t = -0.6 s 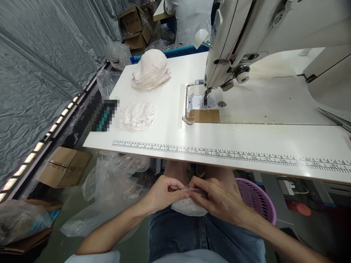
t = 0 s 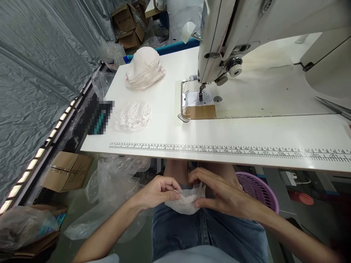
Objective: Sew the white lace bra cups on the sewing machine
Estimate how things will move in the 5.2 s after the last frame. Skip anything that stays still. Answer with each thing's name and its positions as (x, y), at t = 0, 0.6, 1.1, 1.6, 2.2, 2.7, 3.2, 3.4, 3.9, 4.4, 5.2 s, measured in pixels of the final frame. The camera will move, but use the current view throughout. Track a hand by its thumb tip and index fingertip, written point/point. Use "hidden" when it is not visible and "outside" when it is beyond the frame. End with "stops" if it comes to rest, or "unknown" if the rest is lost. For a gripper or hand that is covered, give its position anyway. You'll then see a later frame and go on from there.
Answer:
white lace bra cup: (186, 200) (184, 197) (185, 199) (183, 197) (185, 200) (185, 203) (186, 202) (187, 200) (184, 195) (186, 195) (169, 178)
left hand: (183, 196)/(181, 196) (185, 208)/(186, 197) (183, 202)/(182, 201) (176, 199)/(174, 198) (181, 208)/(182, 202) (182, 206)/(185, 203) (177, 205)/(180, 202) (175, 203)/(177, 202) (172, 198)/(172, 198) (171, 199)/(170, 199) (167, 172)/(166, 178)
right hand: (193, 203)/(188, 187) (191, 206)/(198, 204) (194, 203)/(199, 202) (196, 205)/(198, 202) (197, 209)/(196, 208) (197, 210)/(195, 208) (198, 203)/(199, 205) (203, 202)/(203, 202) (204, 198)/(200, 194) (201, 190)/(200, 196) (176, 185)/(164, 184)

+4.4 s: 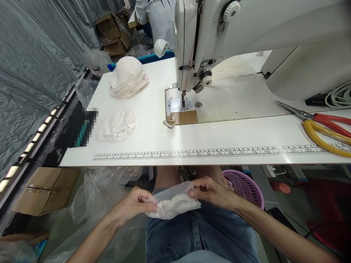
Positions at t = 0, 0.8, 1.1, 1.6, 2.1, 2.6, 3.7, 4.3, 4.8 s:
white lace bra cup: (174, 202) (157, 186) (169, 202) (168, 206) (174, 207) (173, 210) (176, 211) stops
left hand: (159, 209)/(159, 208) (154, 181)/(154, 186) (160, 204)/(158, 183) (168, 214)/(163, 212) (167, 207)/(169, 210) (166, 214)/(170, 212) (171, 216)/(175, 211) (173, 221)/(175, 214) (172, 219)/(172, 216)
right hand: (188, 195)/(188, 200) (165, 193)/(153, 192) (167, 194)/(167, 198) (173, 202)/(176, 208) (174, 204)/(175, 204) (176, 205)/(178, 205) (180, 215)/(179, 210) (173, 212)/(180, 214) (178, 216)/(182, 215)

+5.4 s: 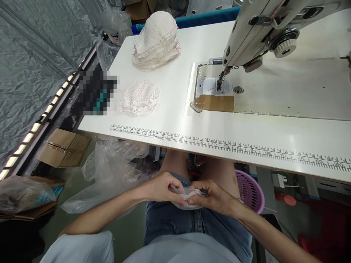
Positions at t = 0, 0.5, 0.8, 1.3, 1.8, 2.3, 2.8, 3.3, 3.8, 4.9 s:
white lace bra cup: (188, 197) (188, 198) (188, 199) (189, 201) (188, 201) (192, 203) stops
left hand: (187, 205)/(184, 201) (185, 202)/(180, 202) (189, 206)/(183, 202) (195, 207)/(185, 204) (195, 206)/(183, 203) (199, 207)/(187, 204) (202, 207)/(192, 204) (200, 206)/(193, 202) (195, 206)/(192, 202) (194, 208)/(192, 202)
right hand: (187, 201)/(189, 202) (191, 199)/(195, 201) (190, 198)/(194, 202) (192, 206)/(196, 204) (192, 202)/(198, 207) (194, 203)/(199, 206) (196, 203)/(202, 203) (198, 201)/(203, 204) (199, 203)/(201, 202) (198, 204)/(201, 205)

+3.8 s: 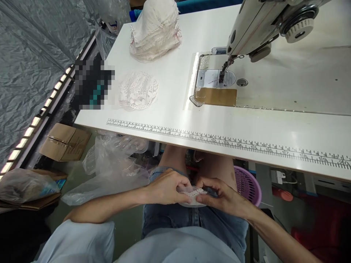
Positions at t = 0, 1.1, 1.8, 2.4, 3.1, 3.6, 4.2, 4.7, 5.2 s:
white lace bra cup: (192, 197) (191, 198) (191, 199) (191, 201) (195, 200) (199, 201) (210, 207) (215, 202) (218, 196)
left hand: (192, 200)/(189, 197) (190, 203)/(189, 197) (191, 206)/(189, 199) (199, 208)/(188, 202) (206, 206)/(199, 197) (214, 202)/(203, 197) (219, 211)/(210, 206) (227, 205)/(212, 200) (230, 198)/(213, 192)
right hand: (196, 199)/(198, 197) (194, 199)/(198, 200) (193, 197)/(198, 203) (193, 198)/(197, 204) (198, 195)/(206, 200) (208, 200)/(210, 205) (216, 203)/(215, 211) (286, 204)/(277, 206) unknown

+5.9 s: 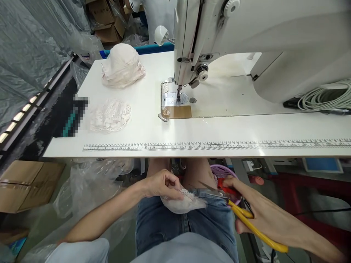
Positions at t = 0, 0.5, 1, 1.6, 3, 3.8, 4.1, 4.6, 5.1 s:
white lace bra cup: (183, 202) (180, 199) (179, 196) (178, 197) (179, 199) (180, 199) (180, 199) (180, 198) (183, 201)
scissors with red and yellow handles: (229, 199) (214, 199) (212, 198) (209, 200) (207, 200) (205, 199) (205, 199) (204, 198) (206, 187)
left hand: (185, 199)/(178, 196) (184, 196)/(176, 193) (184, 193)/(176, 191) (184, 194)/(177, 191) (184, 196)/(181, 195) (186, 197)/(182, 196) (187, 197)/(182, 196) (188, 196)/(182, 196) (190, 199)/(185, 200)
right hand: (233, 219)/(220, 190) (218, 218)/(214, 200) (223, 210)/(219, 206) (223, 210)/(223, 211) (219, 211)/(220, 210) (217, 211)/(216, 208) (215, 209)/(217, 209) (210, 210)/(217, 207) (202, 207)/(203, 190)

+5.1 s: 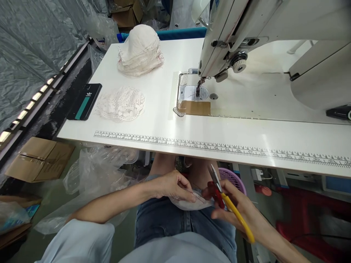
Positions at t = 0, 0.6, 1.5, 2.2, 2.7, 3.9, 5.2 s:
white lace bra cup: (191, 202) (188, 205) (192, 209) (192, 206) (192, 206) (191, 196) (189, 197)
scissors with red and yellow handles: (222, 193) (208, 185) (220, 212) (218, 211) (217, 210) (286, 125) (286, 125)
left hand: (199, 201)/(192, 200) (198, 206)/(192, 204) (200, 210)/(195, 208) (200, 208)/(193, 206) (199, 206)/(193, 205) (193, 198)/(191, 195) (189, 200)/(188, 199)
right hand: (210, 212)/(213, 194) (196, 201)/(203, 193) (220, 223)/(219, 207) (218, 222)/(218, 208) (217, 221)/(220, 211) (282, 157)/(270, 146) (193, 192)/(195, 196)

